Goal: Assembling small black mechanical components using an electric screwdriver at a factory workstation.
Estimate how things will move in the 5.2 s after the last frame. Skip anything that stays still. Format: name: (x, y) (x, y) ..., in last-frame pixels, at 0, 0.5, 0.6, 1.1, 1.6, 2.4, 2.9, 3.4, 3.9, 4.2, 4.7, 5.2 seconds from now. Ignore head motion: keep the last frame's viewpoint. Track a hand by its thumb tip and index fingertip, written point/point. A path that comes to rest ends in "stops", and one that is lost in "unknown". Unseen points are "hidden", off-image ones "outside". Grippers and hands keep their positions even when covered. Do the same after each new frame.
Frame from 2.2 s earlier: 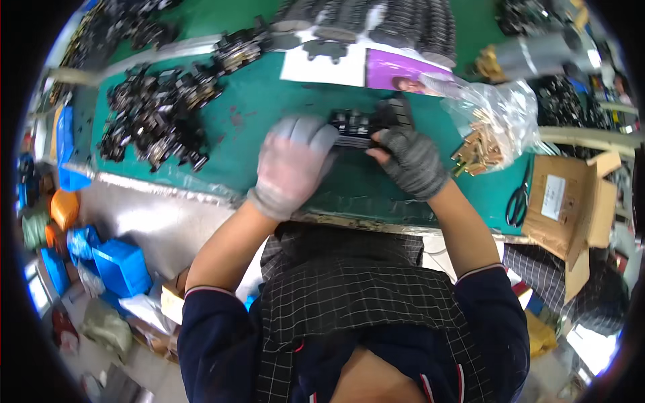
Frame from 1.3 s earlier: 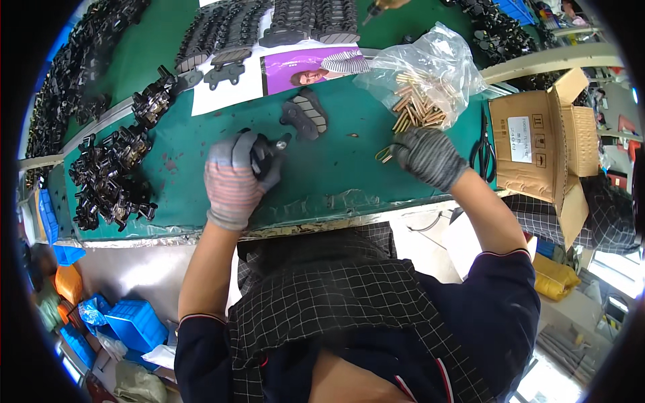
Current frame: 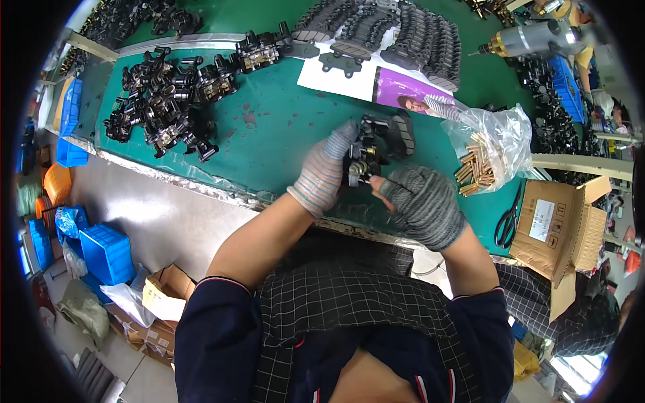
silver electric screwdriver: (529, 40) (543, 78) (533, 84) (479, 122) (502, 173) (572, 108) stops
black brake caliper: (365, 156) (372, 158) (377, 155) (369, 166) (370, 158) (299, 20) hidden hidden hidden hidden hidden hidden
black brake caliper: (262, 51) (262, 51) (262, 51) (262, 51) (262, 51) (266, 49) (268, 47) (334, 99) (372, 146) (363, 149) (369, 126) (360, 130)
pair of dark brake pads: (400, 134) (400, 134) (400, 134) (400, 134) (400, 134) (400, 134) (397, 136) (394, 151) (388, 191) (376, 191) (370, 148) hidden
brass pin bolt: (371, 152) (378, 146) (380, 143) (367, 154) (370, 150) hidden hidden hidden hidden hidden hidden hidden
left hand: (350, 121)/(369, 129) (359, 119)/(393, 131) (361, 116)/(392, 129) (348, 123)/(383, 142) (349, 111)/(381, 129) outside (268, 38)/(270, 8) (322, 102)/(324, 68) (365, 178)/(376, 148) (353, 192)/(361, 172) (352, 158)/(374, 138) (362, 147)/(362, 111)
right hand: (380, 198)/(374, 182) (565, 81)/(578, 68) (545, 74)/(522, 40) (509, 149)/(441, 59) (546, 227)/(496, 103) (551, 146)/(569, 134) (391, 152)/(412, 131) (395, 169)/(407, 146) (395, 203)/(402, 186) (389, 197)/(396, 181) (378, 152)/(380, 134) (464, 149)/(464, 142)

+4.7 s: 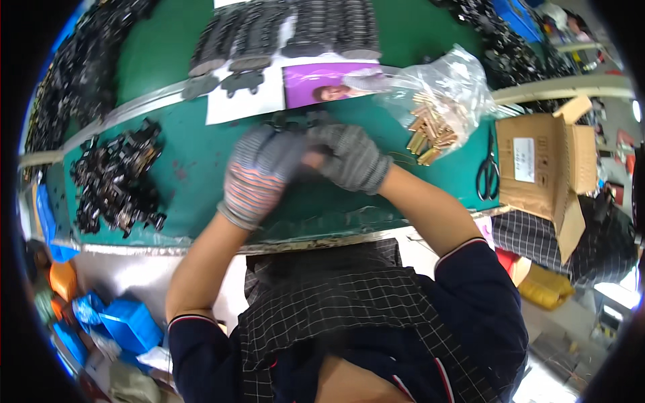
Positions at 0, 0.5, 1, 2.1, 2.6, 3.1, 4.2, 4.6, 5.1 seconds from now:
silver electric screwdriver: (526, 35) (526, 35) (526, 35) (526, 35) (526, 35) (493, 8) (427, 173) (439, 201) (507, 52)
black brake caliper: (297, 131) (289, 139) (326, 199) (291, 177) (300, 186) (297, 158) (293, 172) (313, 170) (251, 105)
brass pin bolt: hidden hidden hidden (297, 174) (302, 173) (294, 146) (291, 158) hidden hidden
brass pin bolt: hidden hidden hidden hidden (312, 214) (309, 179) (308, 190) (325, 191) hidden
left hand: (293, 169)/(304, 143) (299, 154)/(283, 119) (319, 188)/(320, 173) (258, 156)/(290, 139) (260, 159)/(300, 141) (260, 129)/(294, 123) (255, 137)/(309, 138) (276, 133)/(319, 135) (216, 77)/(249, 80)
right hand: (317, 153)/(312, 135) (419, 113)/(417, 105) (412, 145)/(407, 137) (322, 176)/(314, 162) (309, 216)/(308, 215) outside (496, 222)/(376, 38) (467, 242)/(381, 100) (545, 86)/outside

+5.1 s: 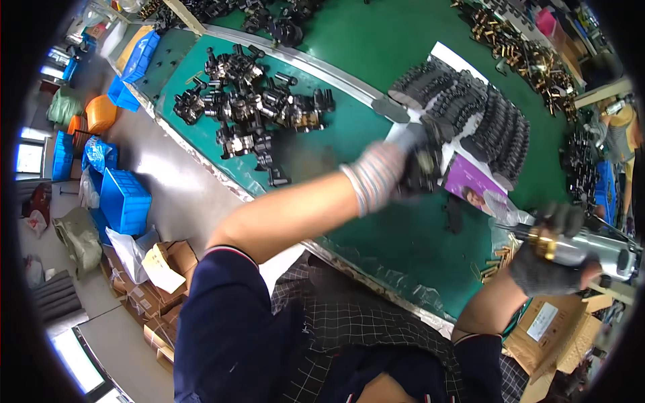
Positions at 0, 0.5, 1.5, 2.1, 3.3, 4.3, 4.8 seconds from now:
silver electric screwdriver: (584, 250) (566, 215) stops
black brake caliper: (421, 161) (311, 50) hidden hidden hidden hidden hidden
black brake caliper: (307, 111) (307, 111) (307, 111) (389, 218) (403, 199) (415, 216) (420, 254)
dark brake pad: (455, 214) (455, 214) (455, 214) (454, 208) (401, 222) hidden hidden
dark brake pad: hidden hidden (428, 135) (456, 214) (402, 218) hidden hidden
left hand: (415, 121)/(429, 141) (325, 54)/(326, 36) (386, 116)/(394, 103) (387, 227)/(404, 201) (383, 234)/(387, 216) (422, 233)/(417, 199) (426, 223)/(431, 226)
right hand: (589, 275)/(587, 201) (516, 205)/(536, 195) (427, 151)/(436, 135) (457, 218)/(471, 202) (417, 232)/(423, 217) (490, 259)/(493, 251) (478, 255)/(483, 248)

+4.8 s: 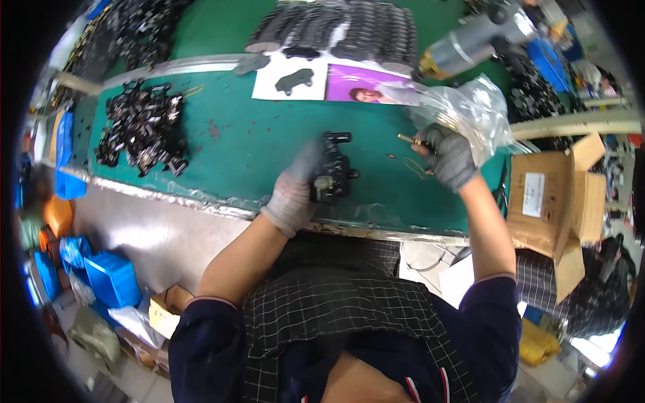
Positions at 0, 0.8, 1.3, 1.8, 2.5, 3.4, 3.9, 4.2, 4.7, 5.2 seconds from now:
silver electric screwdriver: (474, 42) (474, 42) (474, 42) (474, 42) (398, 64) (431, 117) (412, 131) (503, 72) (481, 4) (481, 4)
black brake caliper: (331, 171) (301, 155) (324, 156) (330, 154) (317, 144) (329, 152) (328, 156) (302, 106) (151, 45) hidden
brass pin bolt: (408, 140) (322, 149) (332, 142) (333, 139) (321, 134) (332, 140) hidden hidden hidden hidden
brass pin bolt: hidden hidden (368, 156) (345, 169) (326, 165) (340, 172) hidden hidden hidden hidden
left hand: (312, 135)/(336, 141) (284, 130)/(308, 129) (302, 123)/(337, 132) (304, 123)/(338, 129) (293, 110)/(330, 122) (302, 115)/(342, 129) (301, 118)/(337, 130) (272, 71)/(305, 78) (137, 32)/(133, 30) (172, 97)/(164, 77)
right hand: (415, 153)/(417, 143) (347, 155)/(339, 142) (353, 170)/(359, 153) (347, 178)/(357, 166) (465, 64)/(351, 10) (503, 180)/(403, 40) (474, 205)/(386, 72) (554, 110)/(484, 21) (419, 75)/(448, 50) (302, 98)/(296, 83)

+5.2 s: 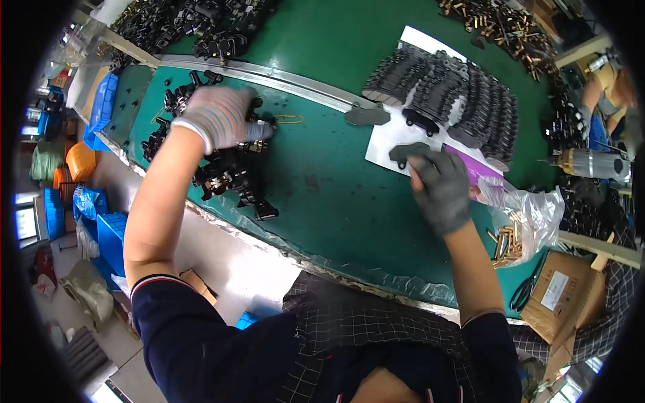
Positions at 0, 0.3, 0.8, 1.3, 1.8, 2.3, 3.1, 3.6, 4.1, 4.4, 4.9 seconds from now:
black brake caliper: (252, 126) (268, 119) (391, 231) (426, 214) (426, 214) (426, 214) (422, 210) (434, 269) (421, 270) (415, 269) (434, 241)
dark two-eared brake pad: (409, 153) (409, 160) (409, 170) (432, 244) (415, 246) (412, 222) hidden hidden hidden hidden hidden
grey brake pad: (367, 116) (369, 111) (411, 172) (435, 245) (417, 247) (415, 223) hidden hidden hidden hidden hidden
brass pin bolt: hidden hidden hidden hidden hidden hidden hidden (455, 255) (443, 264) (422, 256) (435, 224)
brass pin bolt: hidden hidden hidden hidden hidden hidden hidden (478, 256) (464, 279) (438, 266) (438, 262)
left hand: (257, 116)/(247, 83) (271, 125)/(281, 92) (376, 236)/(396, 212) (415, 247)/(429, 221) (397, 252)/(401, 232) (399, 227)/(399, 211) (415, 217)/(409, 183) (422, 229)/(440, 233) (407, 232)/(433, 233) (405, 234)/(428, 230) (417, 201)/(442, 218)
right hand: (410, 172)/(410, 156) (373, 115)/(373, 100) (420, 173)/(417, 148) (432, 253)/(438, 232) (423, 251)/(429, 236) (428, 225)/(434, 210) (494, 229)/(498, 226) (464, 253)/(475, 248) (446, 268)/(458, 272) (433, 264)/(437, 265) (429, 270)/(448, 264)

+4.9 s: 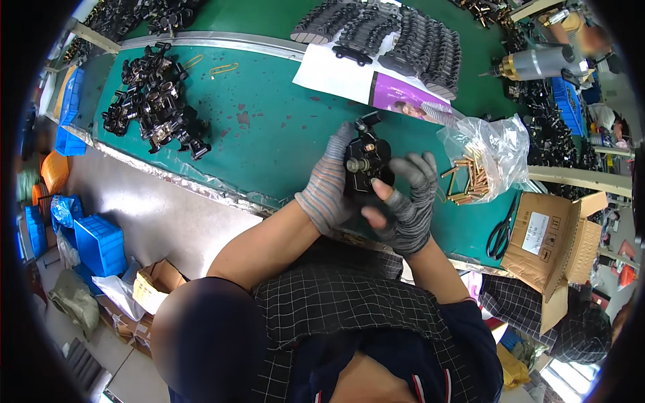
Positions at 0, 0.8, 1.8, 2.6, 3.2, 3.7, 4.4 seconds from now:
silver electric screwdriver: (539, 63) (450, 101) (494, 196) (525, 8) stops
black brake caliper: (368, 161) (354, 159) (367, 164) outside outside stops
brass pin bolt: (370, 147) (355, 146) (367, 152) hidden hidden hidden hidden
brass pin bolt: (374, 181) (356, 181) (370, 187) hidden hidden hidden hidden
left hand: (344, 121)/(378, 142) (329, 112)/(366, 128) (348, 119)/(377, 143) outside (303, 47)/(309, 20) (310, 51)/(327, 6) (307, 48)/(322, 4)
right hand: (369, 197)/(382, 178) (520, 137)/(444, 46) (513, 260)/(469, 158) (374, 47)/(389, 4) (318, 34)/outside (331, 52)/(342, 8) (321, 56)/(340, 10)

